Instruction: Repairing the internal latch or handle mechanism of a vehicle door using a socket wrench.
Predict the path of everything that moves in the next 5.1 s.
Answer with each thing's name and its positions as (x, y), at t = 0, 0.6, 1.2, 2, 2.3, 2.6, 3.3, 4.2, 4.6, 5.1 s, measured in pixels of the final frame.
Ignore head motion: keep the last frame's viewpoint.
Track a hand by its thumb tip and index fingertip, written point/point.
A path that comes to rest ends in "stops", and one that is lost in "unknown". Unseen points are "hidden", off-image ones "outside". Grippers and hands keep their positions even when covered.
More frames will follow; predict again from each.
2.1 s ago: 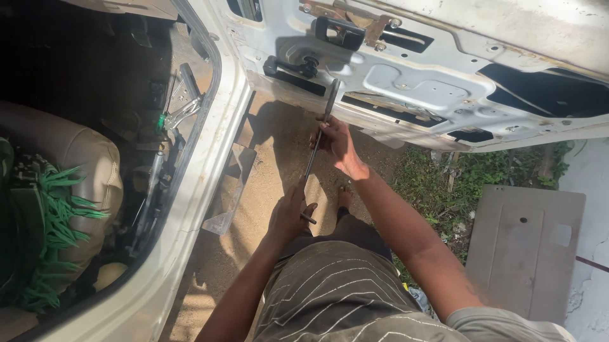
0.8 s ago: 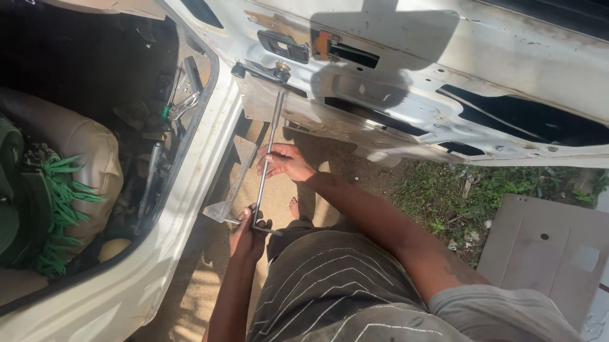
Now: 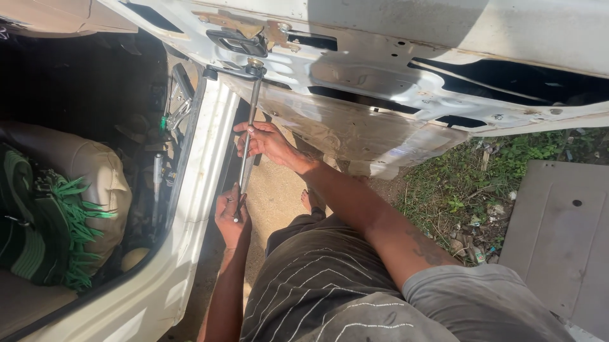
metal T-handle socket wrench: (247, 145) (246, 148) (248, 140) (249, 147) (250, 150) (250, 144) (248, 166) (244, 139) (245, 136) (242, 132)
left hand: (239, 204)/(238, 184) (235, 209)/(235, 184) (210, 186)/(227, 182) (220, 210)/(205, 204) (238, 208)/(237, 218) (234, 211)/(247, 207) (252, 217)/(256, 217) (239, 192)/(230, 197) (239, 189)/(228, 191) (242, 195)/(231, 188)
right hand: (249, 127)/(235, 131) (248, 128)/(234, 131) (244, 153)/(242, 142) (249, 145)/(244, 148) (244, 138)/(242, 141) (245, 141)/(243, 146) (237, 163)/(246, 166) (245, 118)/(245, 140) (248, 123)/(244, 142) (238, 241)/(203, 225)

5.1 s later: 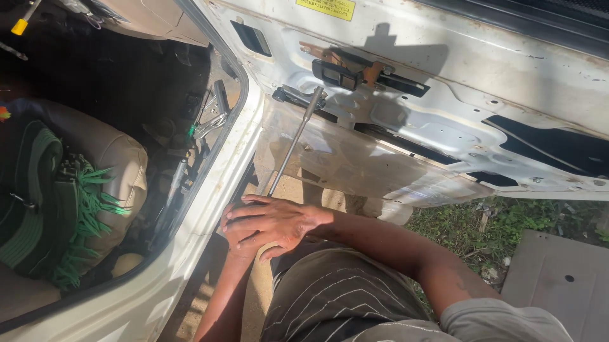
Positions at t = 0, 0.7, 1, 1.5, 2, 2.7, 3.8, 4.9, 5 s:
metal T-handle socket wrench: (288, 157) (287, 153) (291, 168) (295, 167) (302, 169) (317, 192) (386, 216) (392, 219) (392, 220)
left hand: (273, 216)/(263, 208) (251, 198)/(257, 201) (251, 204)/(271, 220) (260, 232)/(278, 227) (199, 192)/(192, 188) (329, 104)/(315, 100) (319, 95)/(315, 98) stops
right hand: (266, 261)/(239, 240) (279, 235)/(256, 213) (293, 165)/(279, 157) (288, 162)/(286, 162) (293, 156)/(289, 157) (313, 179)/(311, 181) (384, 209)/(380, 211) (391, 212)/(387, 213) (391, 213)/(387, 214)

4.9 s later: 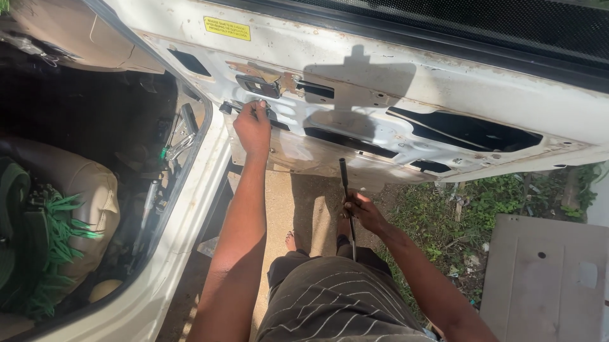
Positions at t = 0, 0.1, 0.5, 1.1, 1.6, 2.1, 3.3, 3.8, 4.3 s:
left hand: (263, 104)/(257, 104) (264, 101)/(260, 102) (259, 101)/(259, 104) (266, 104)/(257, 103) (260, 102)/(259, 103) (263, 101)/(257, 102) (242, 116)/(232, 113) (183, 240)/(183, 236) (244, 184)/(246, 180)
right hand: (346, 202)/(343, 204) (346, 203)/(343, 204) (348, 204)/(345, 206) (347, 203)/(344, 206) (348, 204)/(345, 208) (349, 202)/(347, 208) (356, 156)/(345, 158) unknown

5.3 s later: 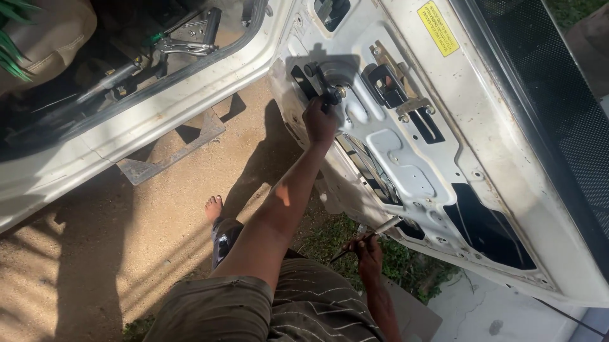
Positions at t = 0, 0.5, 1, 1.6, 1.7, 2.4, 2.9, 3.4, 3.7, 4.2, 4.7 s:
metal T-handle socket wrench: (364, 239) (336, 205) (323, 210) (284, 229) (279, 218) (271, 138) (262, 138) (259, 132) (257, 130) (256, 134) (261, 136)
left hand: (334, 102)/(332, 96) (308, 110)/(308, 107) (208, 110)/(203, 114) (180, 42)/(175, 42) (177, 39)/(176, 39) (219, 208)/(232, 165) (223, 176)/(228, 166) (231, 167)/(226, 153) (194, 141)/(217, 159) (255, 109)/(246, 99) (299, 103)/(289, 114)
right hand: (363, 240)/(357, 239) (334, 208)/(331, 210) (322, 213)/(319, 214) (279, 229)/(279, 229) (276, 220)/(276, 220) (268, 139)/(269, 134) (292, 117)/(282, 115) (289, 111)/(277, 106) (272, 133)/(259, 120) (254, 133)/(251, 132) (258, 143)/(250, 138)

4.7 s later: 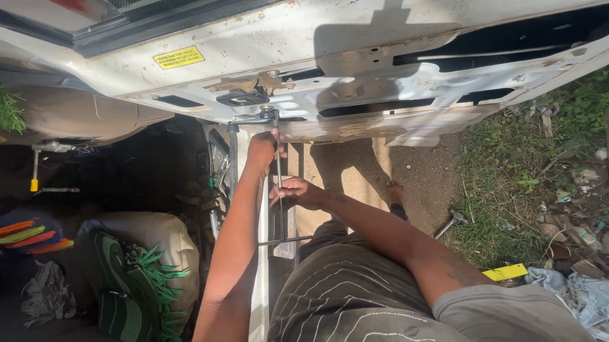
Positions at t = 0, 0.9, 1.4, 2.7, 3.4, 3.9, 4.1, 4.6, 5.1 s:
metal T-handle socket wrench: (280, 181) (280, 178) (271, 179) (274, 175) (286, 183) (304, 177) (316, 184) (347, 184) (377, 209)
left hand: (276, 128)/(283, 140) (270, 123)/(276, 134) (268, 131)/(276, 136) (270, 125)/(274, 130) (278, 117)/(280, 115) (283, 115)/(284, 114) (283, 112)/(283, 113) (247, 169)/(247, 169) (215, 166)/(213, 166)
right hand: (279, 190)/(272, 193) (267, 193)/(268, 191) (270, 194)/(263, 192) (271, 194)/(278, 195) (287, 181)/(274, 183) (300, 189)/(301, 194) (314, 191)/(313, 196) (345, 196)/(343, 201) (374, 214)/(374, 218)

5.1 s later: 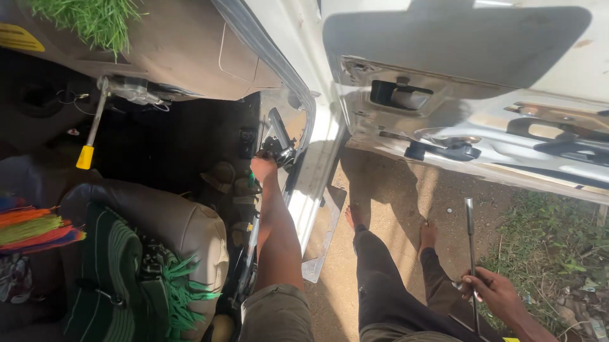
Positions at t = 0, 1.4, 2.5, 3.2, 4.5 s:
metal T-handle socket wrench: (473, 271) (457, 238) (458, 239) (459, 240) (445, 230)
left hand: (271, 152)/(267, 150) (449, 323)/(443, 295) (445, 325)/(443, 299) (441, 325)/(438, 300) (432, 296)/(414, 279)
right hand: (468, 275)/(463, 278) (453, 235)/(436, 232) (457, 244)/(429, 233) (460, 247)/(430, 235) (449, 244)/(434, 233)

